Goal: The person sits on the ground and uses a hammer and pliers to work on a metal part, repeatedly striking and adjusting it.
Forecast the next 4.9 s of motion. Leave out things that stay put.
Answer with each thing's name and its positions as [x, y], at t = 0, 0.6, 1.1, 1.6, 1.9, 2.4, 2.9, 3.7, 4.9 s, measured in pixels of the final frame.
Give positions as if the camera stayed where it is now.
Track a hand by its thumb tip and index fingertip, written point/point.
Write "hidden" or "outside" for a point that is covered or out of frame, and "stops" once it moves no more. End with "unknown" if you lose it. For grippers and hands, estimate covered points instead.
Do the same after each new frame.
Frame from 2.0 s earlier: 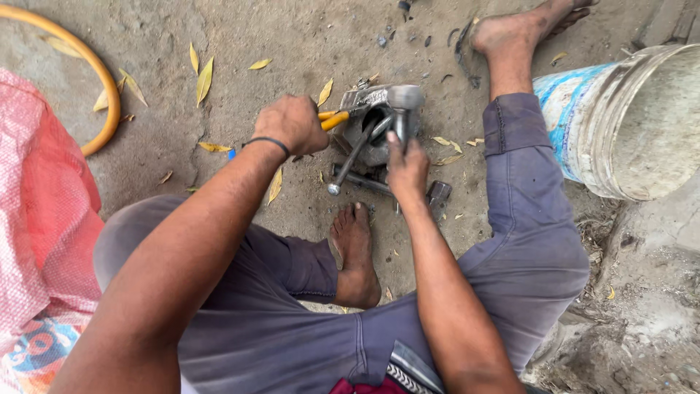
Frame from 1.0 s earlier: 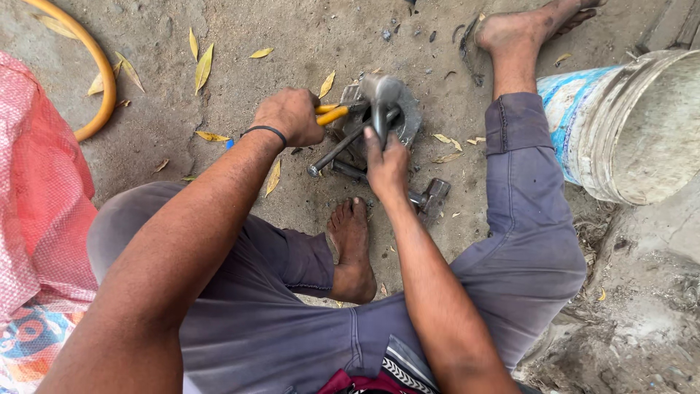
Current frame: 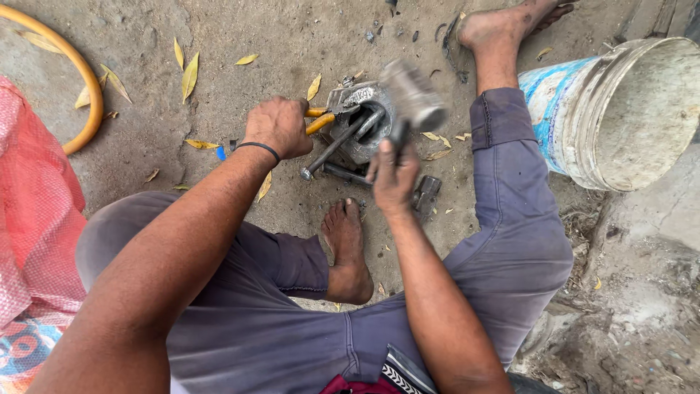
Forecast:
steel hammer with hollow tube handle: [406, 118] [419, 116] [415, 102] stops
yellow-handled pliers: [323, 117] [329, 99] [358, 109] [357, 111] [352, 108] [296, 101] [296, 110] [296, 126] [353, 223]
small metal chain link piece: [354, 108] [367, 90] [401, 111] [395, 111] [396, 109] [388, 114] [380, 112] [324, 47] [351, 112]
left hand: [300, 136]/[300, 117] [309, 126]/[303, 89] [347, 133]/[339, 86] [348, 122]/[329, 106] [339, 113]/[319, 103] [291, 110]/[274, 103] [337, 107]/[330, 97] [317, 52]/[333, 31] [344, 125]/[361, 93]
right hand: [383, 143]/[378, 151] [386, 134]/[398, 137] [396, 117]/[404, 110] [389, 121]/[399, 105] [396, 118]/[405, 109] [385, 124]/[399, 113] [381, 122]/[391, 111] [330, 167]/[329, 163] [354, 269]/[334, 233]

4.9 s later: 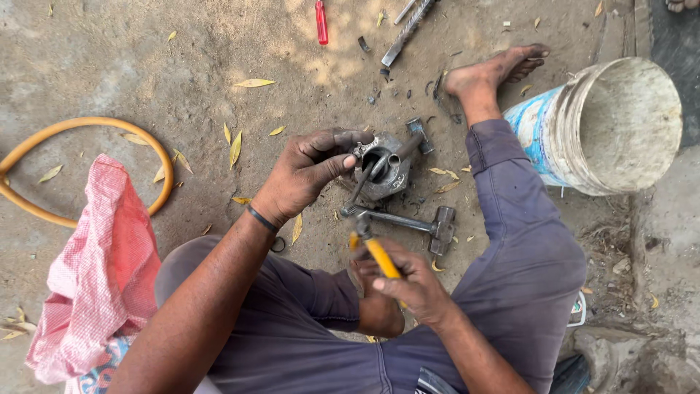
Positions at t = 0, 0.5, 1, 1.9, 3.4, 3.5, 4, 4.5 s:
yellow-handled pliers: [373, 245] [406, 227] [397, 222] [393, 222] [388, 221] [394, 214] [396, 213] [390, 214]
small metal chain link piece: [359, 153] [371, 188] [370, 186] [368, 187] [367, 186] [371, 177] [359, 163] [364, 168]
left hand: [354, 163]/[365, 139] [365, 197]/[368, 181] [363, 192]/[363, 187] [377, 205]/[352, 193] [376, 198]/[348, 202] [368, 178]/[357, 194] [352, 165]/[357, 163] [355, 173]/[355, 165]
right hand: [379, 285]/[359, 258] [413, 261]/[402, 250] [399, 249]/[389, 227] [391, 246]/[387, 240] [378, 237]/[389, 225] [384, 229]/[394, 218] [383, 229]/[387, 209] [377, 234]/[382, 218]

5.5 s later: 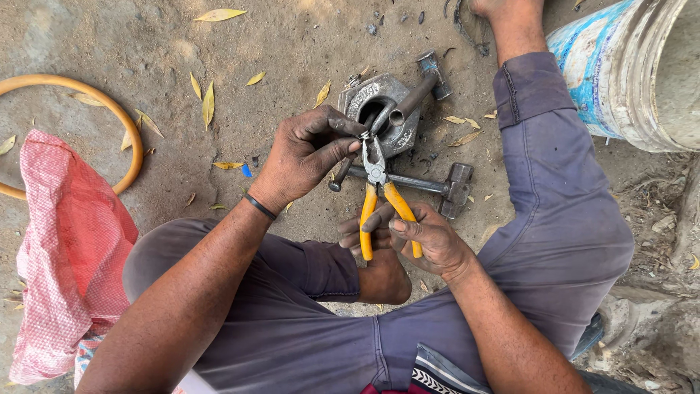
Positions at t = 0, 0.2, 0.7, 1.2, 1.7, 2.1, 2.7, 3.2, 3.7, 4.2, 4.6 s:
yellow-handled pliers: [380, 192] [379, 193] [379, 199] [383, 201] [379, 199] [377, 205] [372, 196] [369, 191] [393, 185] [397, 207] [397, 207]
small metal chain link piece: [365, 136] [366, 138] [366, 143] [366, 147] [363, 147] [363, 150] [362, 144] [356, 141] [349, 109] hidden hidden
long steel punch rod: [348, 162] [348, 162] [348, 162] [348, 162] [348, 162] [348, 162] [348, 162] [348, 162] [348, 162] [345, 146] [324, 133]
left hand: [355, 147]/[359, 133] [355, 150]/[358, 135] [353, 152]/[358, 137] [353, 156]/[358, 144] [350, 154]/[356, 143] [351, 154]/[358, 148] [352, 148]/[359, 139] [345, 143]/[352, 136] [342, 115]/[346, 106] [341, 123]/[339, 110] [355, 127]/[344, 107]
right hand: [395, 225]/[366, 224] [398, 229]/[367, 228] [399, 229]/[370, 232] [409, 226]/[379, 236] [403, 224]/[375, 236] [395, 235]/[390, 250] [370, 229]/[367, 235] [367, 224]/[352, 213] [394, 209]/[397, 185] [353, 185]/[352, 142] [390, 148]/[387, 140]

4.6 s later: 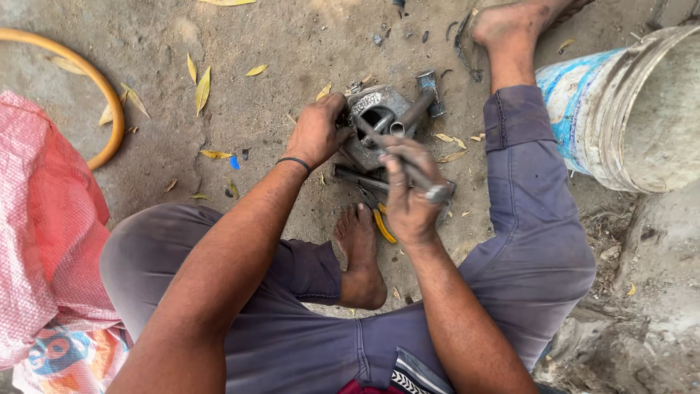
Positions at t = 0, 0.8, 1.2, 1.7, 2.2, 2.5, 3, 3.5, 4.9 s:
steel hammer with hollow tube handle: [419, 107] [419, 107] [419, 107] [419, 107] [419, 107] [419, 107] [427, 101] [428, 110] [439, 115]
long steel punch rod: [396, 154] [379, 143] [367, 106] [368, 100] [363, 103] [366, 94] [346, 96] [357, 106] [301, 118]
hexagonal iron weight: [378, 125] [378, 125] [378, 125] [378, 125] [378, 125] [378, 125] [378, 125] [378, 125] [399, 99]
left hand: [349, 132]/[341, 112] [354, 133]/[346, 111] [352, 131]/[348, 110] [353, 126]/[350, 108] [362, 123]/[355, 102] [367, 114]/[364, 105] [366, 117]/[348, 120] [344, 121]/[331, 124] [369, 135]/[375, 126]
right hand: [389, 159]/[387, 151] [391, 139]/[387, 133] [368, 98]/[374, 97] [360, 98]/[369, 97] [354, 100]/[365, 95] [362, 114]/[365, 90] [411, 110]/[426, 109] [404, 131]/[424, 112] [406, 95]/[410, 95]

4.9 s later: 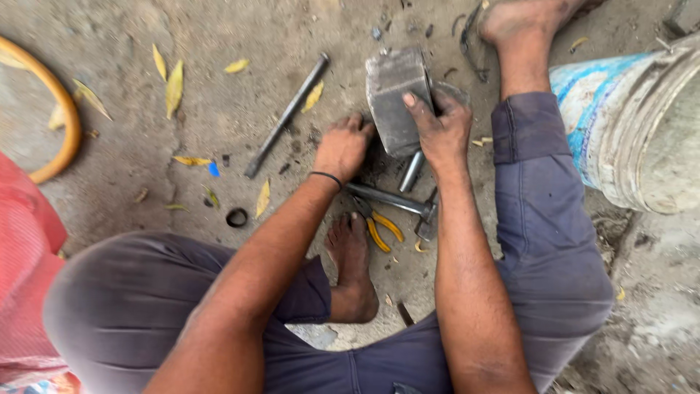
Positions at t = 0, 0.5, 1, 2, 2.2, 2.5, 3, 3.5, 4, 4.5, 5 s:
small metal chain link piece: hidden hidden [344, 104] [365, 132] [362, 132] [356, 131] [344, 117] [347, 109] [326, 101] [339, 112] [338, 109]
long steel punch rod: [288, 115] [301, 94] [322, 79] [322, 79] [322, 79] [322, 79] [322, 79] [322, 79] [322, 79] [322, 79] [301, 91]
hexagonal iron weight: [399, 102] [378, 103] [362, 126] stops
left hand: [363, 135]/[369, 125] [296, 131]/[296, 131] [338, 103]/[345, 99] [360, 138]/[370, 125] [357, 138]/[368, 124] [349, 134]/[357, 122] [337, 124]/[347, 113] [340, 107]/[352, 94] [330, 113]/[329, 100] [325, 99]/[321, 88] [286, 111]/[282, 93]
right hand: [407, 97]/[410, 95] [348, 118]/[371, 111] [387, 156]/[394, 135] [364, 147]/[373, 144] [363, 149]/[371, 142] [361, 150]/[370, 138] [360, 150]/[368, 140] [361, 221]/[380, 210] [349, 130]/[357, 112] [343, 123]/[350, 118] [339, 119]/[348, 116]

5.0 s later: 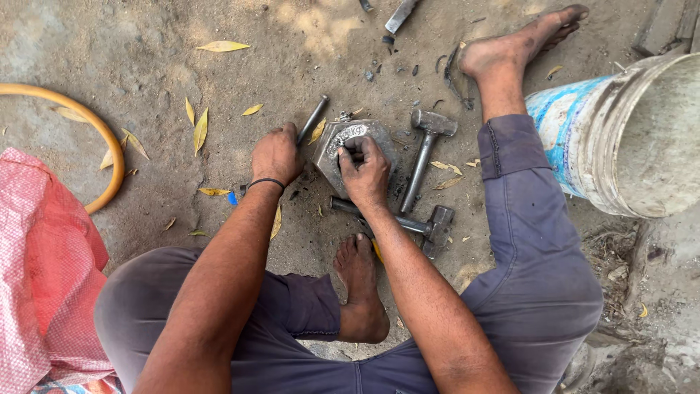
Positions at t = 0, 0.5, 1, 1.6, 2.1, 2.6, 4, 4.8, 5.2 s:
steel hammer with hollow tube handle: [425, 149] [425, 149] [425, 149] [428, 143] [437, 139] [365, 161] [429, 145] [365, 159] [450, 157]
long steel punch rod: [305, 129] [290, 108] [292, 121] stops
left hand: [294, 148]/[291, 133] [297, 121]/[290, 109] [336, 144]/[338, 130] [340, 145]/[335, 132] [342, 142]/[335, 131] [341, 137]/[337, 128] [341, 140]/[335, 134] stops
right hand: [341, 152]/[349, 149] [340, 151]/[348, 149] [347, 151]/[352, 148] [406, 147]/[416, 147] [424, 162]/[433, 166] [358, 188]/[366, 200] [396, 186]/[394, 190] [370, 183]/[371, 190] [407, 187]/[404, 192]

